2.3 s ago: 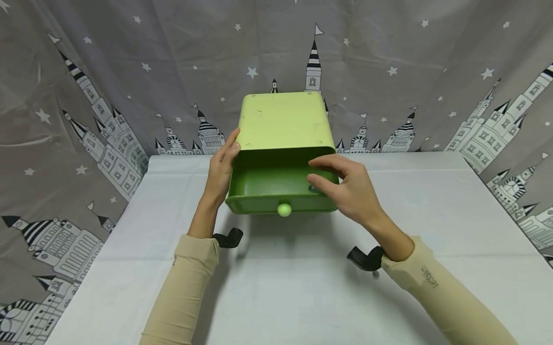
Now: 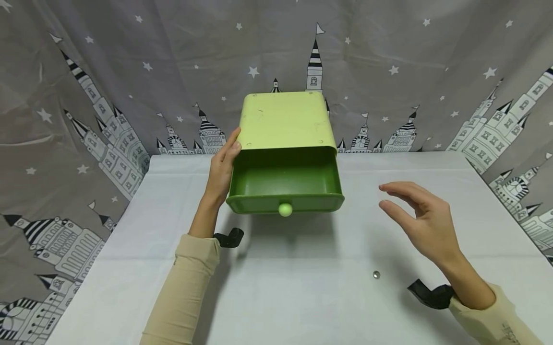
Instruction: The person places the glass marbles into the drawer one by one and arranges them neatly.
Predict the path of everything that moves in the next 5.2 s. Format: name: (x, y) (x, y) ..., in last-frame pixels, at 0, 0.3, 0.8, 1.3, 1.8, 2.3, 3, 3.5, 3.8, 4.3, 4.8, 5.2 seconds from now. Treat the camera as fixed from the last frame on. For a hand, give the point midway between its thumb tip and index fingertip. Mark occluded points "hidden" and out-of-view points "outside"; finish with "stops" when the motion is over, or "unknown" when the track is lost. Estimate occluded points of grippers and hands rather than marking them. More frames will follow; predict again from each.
glass marble: (377, 275) (377, 275) (377, 275) (377, 275) (377, 275) (377, 275) (377, 275) (378, 275) (378, 270) (380, 268) (383, 258) (390, 247)
right hand: (370, 198) (384, 207) (388, 232) (374, 249) (368, 258) (365, 268) (364, 272) (365, 276) (365, 270) (365, 267) (371, 257) (377, 248)

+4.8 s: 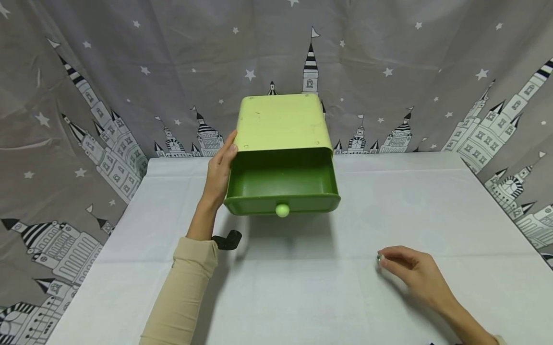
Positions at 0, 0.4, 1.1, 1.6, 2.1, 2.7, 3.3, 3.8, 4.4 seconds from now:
glass marble: (379, 257) (387, 247) (384, 220) (353, 193) (314, 178) hidden hidden hidden hidden
right hand: (368, 257) (374, 248) (373, 222) (343, 197) (305, 183) (293, 174) (295, 178) (302, 179) (305, 161)

